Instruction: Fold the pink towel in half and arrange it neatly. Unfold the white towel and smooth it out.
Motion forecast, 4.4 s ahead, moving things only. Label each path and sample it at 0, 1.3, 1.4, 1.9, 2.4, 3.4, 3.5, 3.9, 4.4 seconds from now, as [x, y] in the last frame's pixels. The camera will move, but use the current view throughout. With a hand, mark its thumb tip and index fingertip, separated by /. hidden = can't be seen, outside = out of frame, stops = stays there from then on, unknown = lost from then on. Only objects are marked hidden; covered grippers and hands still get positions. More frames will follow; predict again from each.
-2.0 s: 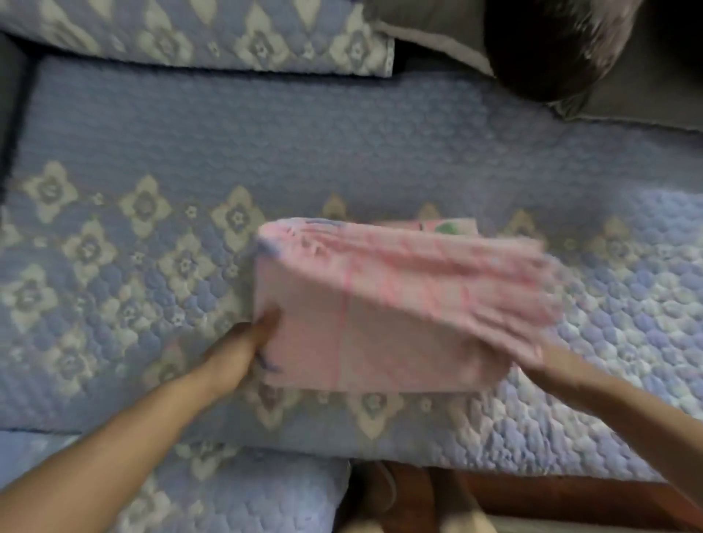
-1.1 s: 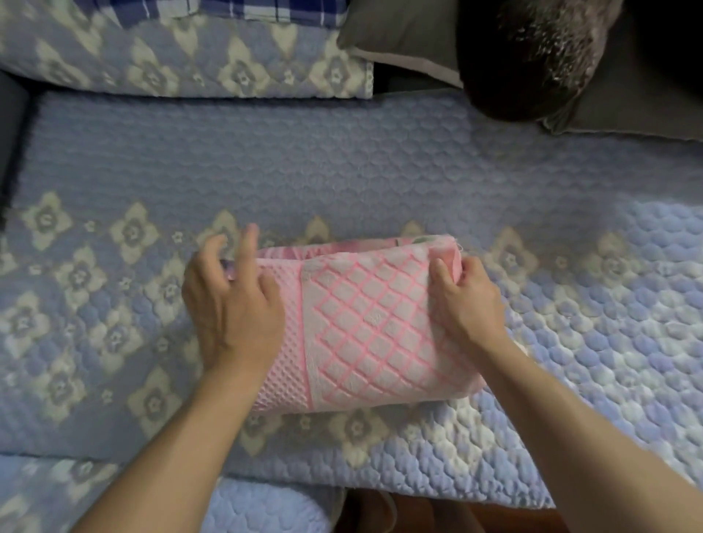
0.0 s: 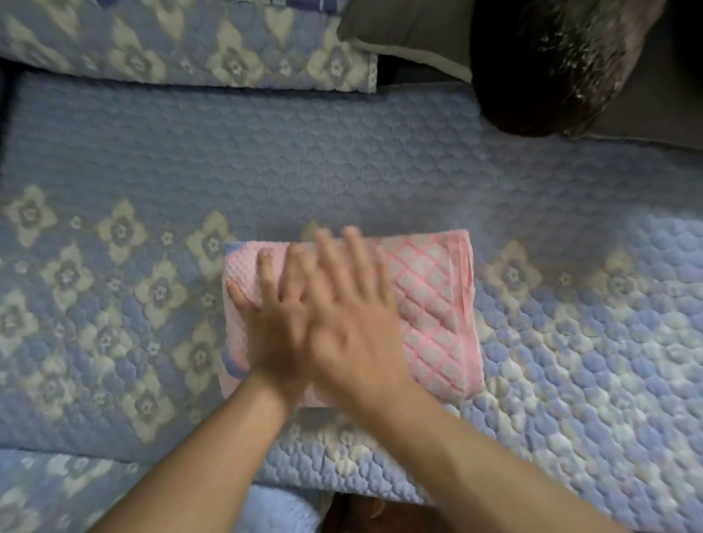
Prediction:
pink towel: [357, 316] [133, 331] [97, 307] [139, 301] [145, 293] stops
left hand: [324, 296]/[309, 251] outside outside [111, 283]/[84, 244] [78, 408]/[76, 368] outside outside outside unknown
right hand: [315, 296]/[322, 257] [213, 297]/[226, 283] [175, 274]/[198, 265] [163, 280]/[180, 235] [139, 353]/[95, 290] outside outside outside unknown

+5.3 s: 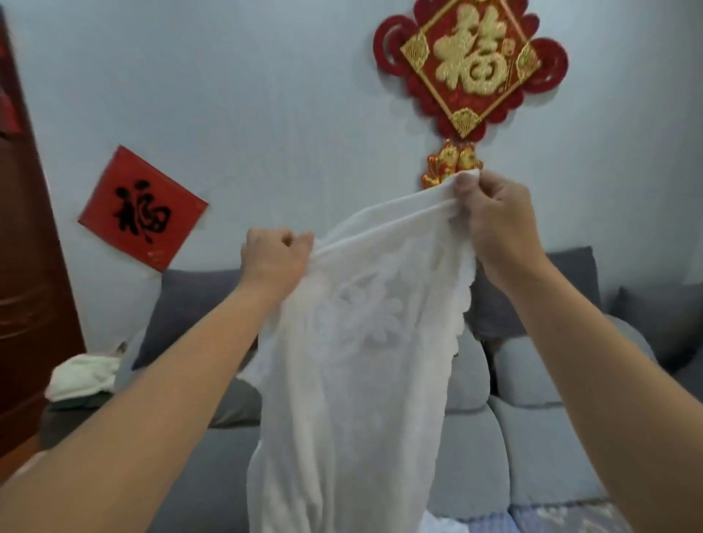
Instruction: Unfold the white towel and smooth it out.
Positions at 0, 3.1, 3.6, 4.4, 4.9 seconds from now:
white floral lace towel: [362, 352] hidden [594, 510] outside outside

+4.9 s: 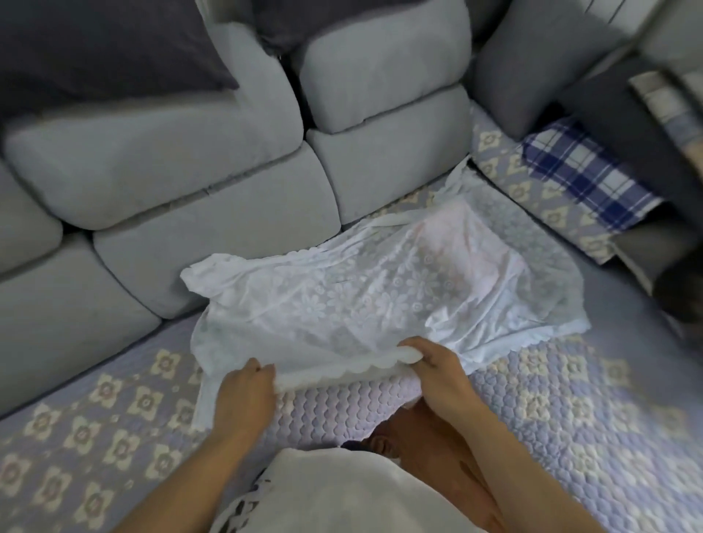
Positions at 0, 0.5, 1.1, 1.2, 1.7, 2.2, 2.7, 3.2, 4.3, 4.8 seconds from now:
white floral lace towel: [379, 297] [406, 310] [255, 362] [215, 376] [184, 393] [236, 415] [229, 428] outside outside outside
left hand: [256, 415]/[265, 401] [285, 406]/[301, 396] [156, 423]/[154, 438] [129, 432]/[128, 438] [179, 518]/[180, 411] [168, 432]/[166, 427] [25, 453]/[40, 448] outside outside outside
right hand: [412, 361]/[394, 355] [400, 408]/[390, 357] [291, 403]/[271, 373] [245, 420]/[258, 380] [155, 505]/outside [287, 506]/[265, 496] outside/[183, 493] outside outside outside

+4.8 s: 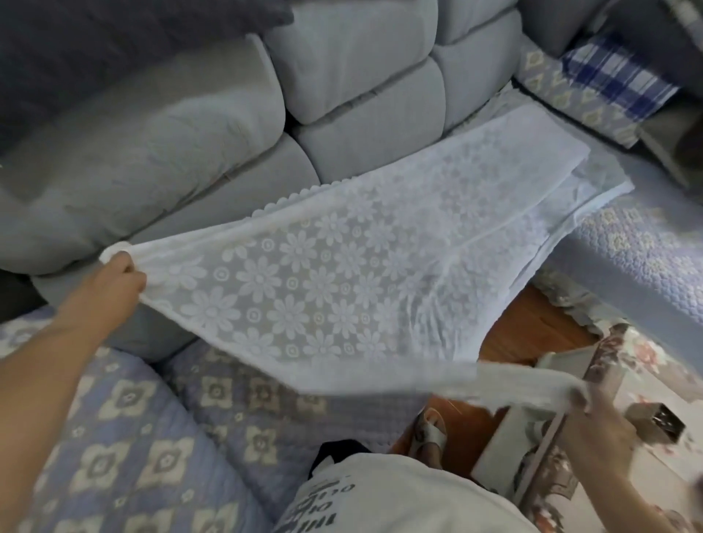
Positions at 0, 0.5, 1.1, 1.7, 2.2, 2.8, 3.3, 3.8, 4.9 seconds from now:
white floral lace towel: [390, 258] [416, 270] [410, 295] [503, 268] [606, 220] [595, 169] [523, 178] [538, 169] [537, 172]
left hand: [138, 292]/[132, 292] [247, 396]/[246, 382] [332, 498]/[333, 501] [479, 410]/[482, 415] [579, 293]/[605, 298] [619, 182]/[594, 208] [541, 235]/[544, 239] [557, 245]/[552, 249] [561, 244]/[565, 245]
right hand: [555, 391]/[551, 385] [468, 480]/[450, 486] [485, 454]/[473, 472] [468, 410]/[477, 420] [563, 336]/[583, 347] [599, 270]/[591, 268] [620, 216]/[614, 221] [621, 182]/[616, 181] [614, 196]/[606, 195]

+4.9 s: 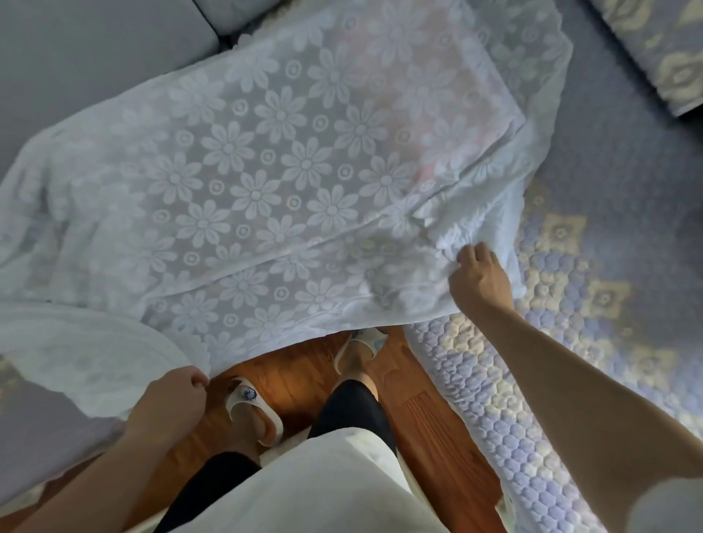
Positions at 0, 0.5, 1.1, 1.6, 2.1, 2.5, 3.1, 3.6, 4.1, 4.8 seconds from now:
white floral lace towel: [264, 203] [243, 207] outside outside outside outside outside outside hidden hidden
left hand: [194, 384]/[209, 384] [172, 393]/[181, 399] outside outside outside outside outside outside unknown
right hand: [467, 272]/[464, 259] [461, 200]/[460, 197] [445, 315]/[520, 305] outside outside outside outside outside unknown

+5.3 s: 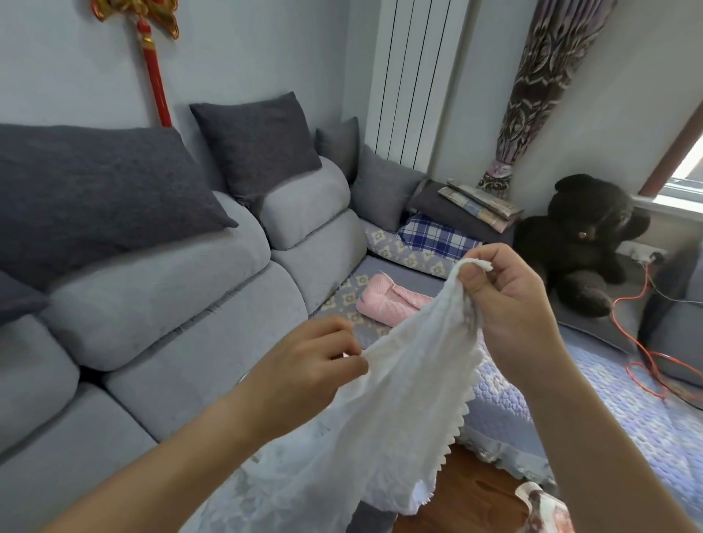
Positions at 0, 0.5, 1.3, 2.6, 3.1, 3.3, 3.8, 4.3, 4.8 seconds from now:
white floral lace towel: [368, 418] [366, 417] [367, 428] [367, 448] [371, 457] [365, 456] [356, 479] [362, 437] [404, 331]
left hand: [336, 343]/[355, 362] [343, 363]/[375, 352] [395, 379]/[374, 391] [359, 371]/[360, 375] [373, 364]/[393, 363] [372, 361]/[361, 386] [385, 397]/[372, 393] [363, 389]/[357, 409] [240, 288]/[272, 293]
right hand: [461, 263]/[455, 266] [456, 264]/[451, 259] [443, 266]/[438, 264] [502, 309]/[491, 295] [480, 318]/[472, 308] [479, 331]/[470, 321] [411, 347]/[400, 353] [443, 263]/[436, 273] [595, 80]/[585, 79]

